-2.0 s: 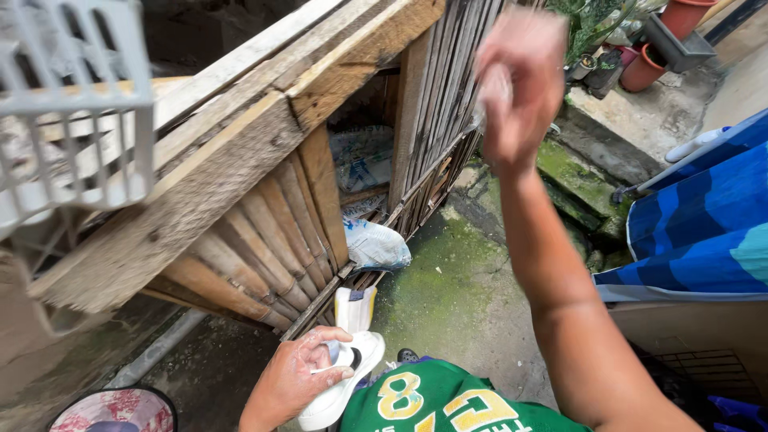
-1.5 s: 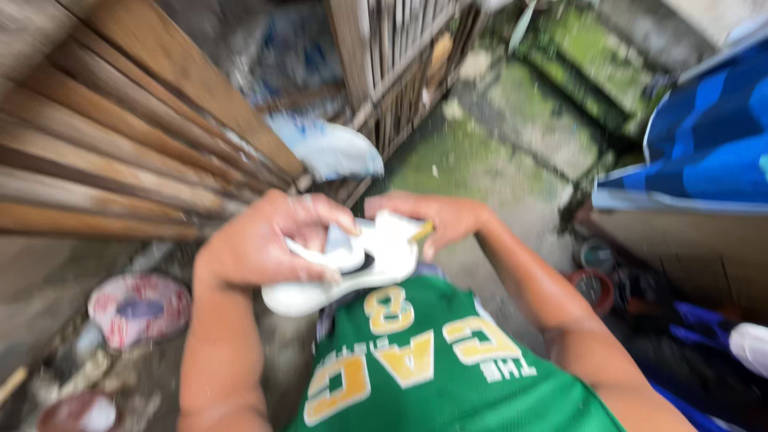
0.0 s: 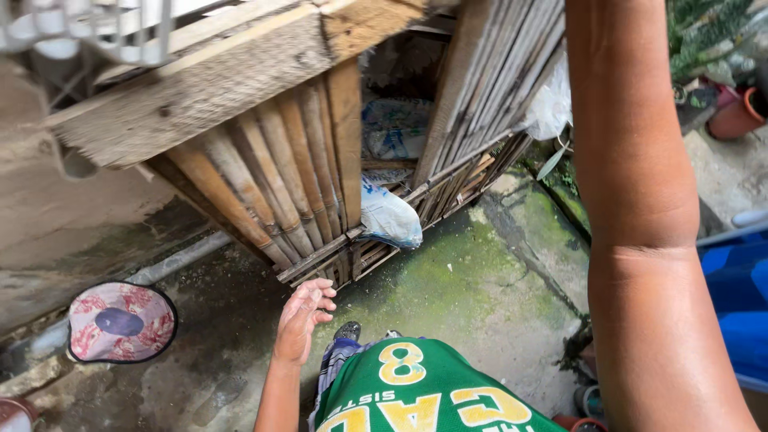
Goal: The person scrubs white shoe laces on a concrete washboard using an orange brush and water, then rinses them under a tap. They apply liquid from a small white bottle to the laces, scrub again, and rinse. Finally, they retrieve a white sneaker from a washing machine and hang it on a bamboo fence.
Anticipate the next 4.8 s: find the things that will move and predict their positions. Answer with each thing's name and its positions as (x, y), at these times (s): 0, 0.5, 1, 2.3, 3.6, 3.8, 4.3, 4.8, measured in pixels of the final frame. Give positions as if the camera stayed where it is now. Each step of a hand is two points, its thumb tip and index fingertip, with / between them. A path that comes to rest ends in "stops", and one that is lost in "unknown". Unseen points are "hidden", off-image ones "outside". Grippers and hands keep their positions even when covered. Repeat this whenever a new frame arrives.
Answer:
left hand: (314, 294)/(327, 284) (318, 281)/(330, 275) (342, 296)/(350, 291) outside outside outside outside outside

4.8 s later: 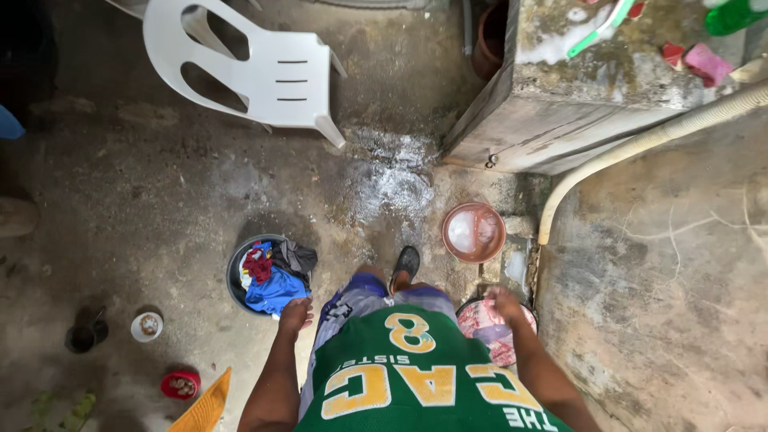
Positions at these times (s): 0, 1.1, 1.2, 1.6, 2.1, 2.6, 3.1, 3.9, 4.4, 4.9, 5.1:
left hand: (315, 287)/(316, 293) (257, 65)/(263, 79) (269, 60)/(273, 77) (303, 40)/(304, 66) (305, 3)/(306, 31) outside/(292, 16) outside outside outside outside outside
right hand: (480, 281)/(477, 279) (425, 62)/(419, 69) (420, 40)/(422, 52) outside outside outside outside outside outside outside outside

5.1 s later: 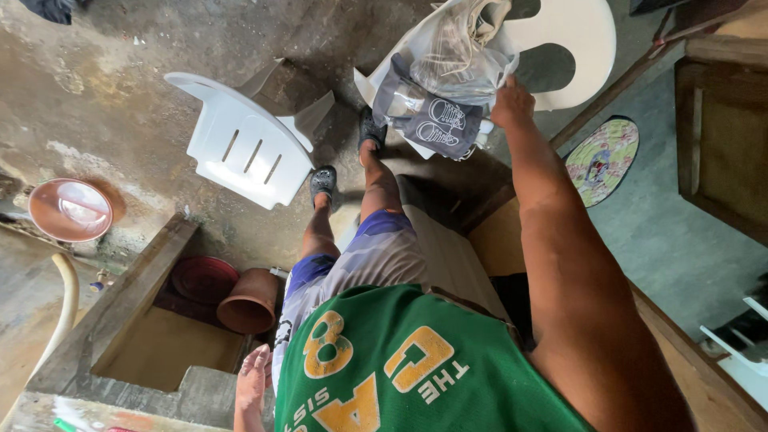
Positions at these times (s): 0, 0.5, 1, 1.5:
clear plastic bag: (462, 62) (464, 72) (474, 76) (440, 188)
left hand: (268, 336)/(272, 334) (266, 326)/(269, 325) (259, 295)/(261, 292) (272, 247)/(264, 235)
right hand: (494, 103)/(497, 89) (494, 102)/(505, 89) (505, 88)/(526, 101) (434, 252)/(462, 263)

